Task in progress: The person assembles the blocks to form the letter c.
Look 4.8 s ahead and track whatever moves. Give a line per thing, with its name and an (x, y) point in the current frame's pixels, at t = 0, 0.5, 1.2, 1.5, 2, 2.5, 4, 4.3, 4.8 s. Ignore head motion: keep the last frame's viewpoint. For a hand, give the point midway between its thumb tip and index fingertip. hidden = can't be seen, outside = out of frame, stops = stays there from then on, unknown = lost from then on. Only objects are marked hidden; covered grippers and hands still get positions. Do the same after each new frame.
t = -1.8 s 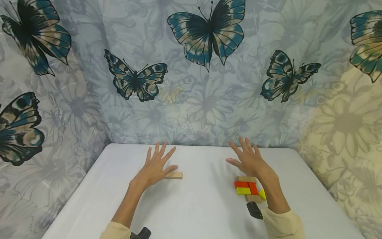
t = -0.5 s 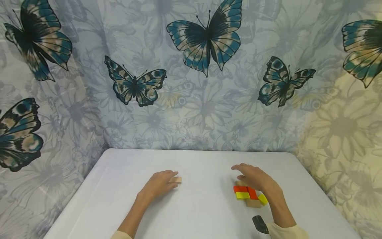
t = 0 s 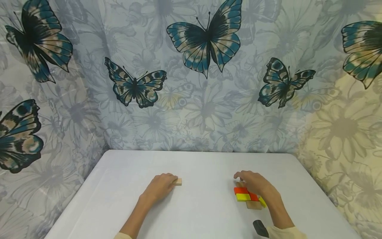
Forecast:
long plain wooden block: (177, 181) (178, 182) (177, 183) (178, 183) (179, 183) (180, 181) (186, 190) (187, 191) (187, 194)
short plain wooden block: (241, 185) (241, 185) (242, 184) (241, 182) (240, 181) (240, 176) (211, 177) (203, 180) (196, 183)
left hand: (180, 182) (181, 182) (181, 184) (182, 183) (183, 185) (182, 182) (191, 192) (192, 193) (192, 196)
right hand: (244, 184) (243, 184) (245, 182) (244, 182) (244, 182) (243, 178) (216, 180) (208, 181) (200, 182)

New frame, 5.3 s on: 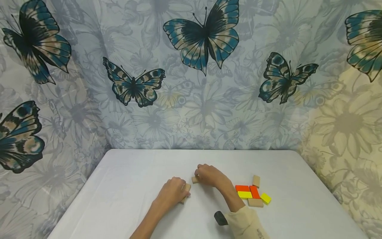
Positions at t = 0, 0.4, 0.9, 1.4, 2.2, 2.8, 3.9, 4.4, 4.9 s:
right hand: (202, 180) (198, 181) (198, 180) (198, 182) (199, 181) (198, 181) (221, 175) (238, 171) (243, 181)

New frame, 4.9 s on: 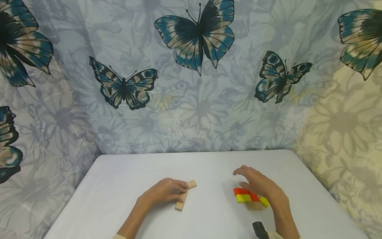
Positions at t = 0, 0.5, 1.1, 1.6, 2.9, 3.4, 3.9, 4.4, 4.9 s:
red rectangular block: (241, 191) (241, 191) (240, 192) (239, 188) (239, 186) (238, 185) (237, 183) (235, 183) (227, 185)
right hand: (242, 183) (245, 191) (242, 192) (242, 189) (243, 188) (241, 187) (240, 186) (238, 186) (232, 188)

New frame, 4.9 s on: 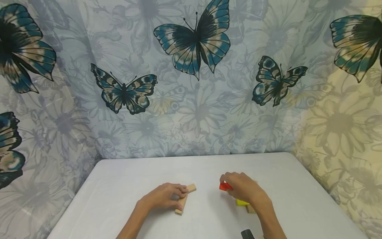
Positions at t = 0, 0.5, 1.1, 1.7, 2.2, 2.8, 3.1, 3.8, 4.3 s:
red rectangular block: (226, 187) (218, 191) (209, 198) (196, 212) (190, 222) (186, 227) (186, 227) (182, 224) (179, 222)
right hand: (231, 191) (223, 195) (214, 201) (202, 216) (194, 224) (201, 234) (200, 234) unknown

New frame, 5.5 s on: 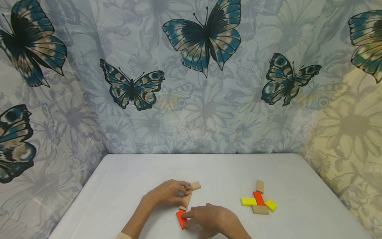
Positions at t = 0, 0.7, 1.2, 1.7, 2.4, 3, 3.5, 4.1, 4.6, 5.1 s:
right hand: (197, 236) (197, 236) (196, 237) (196, 237) (206, 217) (230, 187) (239, 185) (248, 195) (249, 200) (251, 201)

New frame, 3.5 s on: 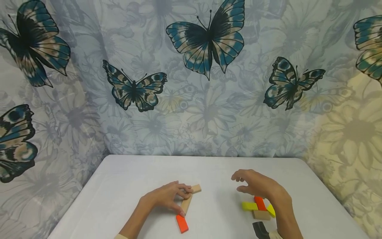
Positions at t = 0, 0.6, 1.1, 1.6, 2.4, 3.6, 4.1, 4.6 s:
yellow rectangular block: (249, 206) (249, 206) (249, 206) (249, 206) (245, 201) (234, 192) (223, 189) (213, 189)
right hand: (240, 190) (250, 200) (251, 205) (253, 206) (252, 202) (238, 193) (227, 191) (219, 191)

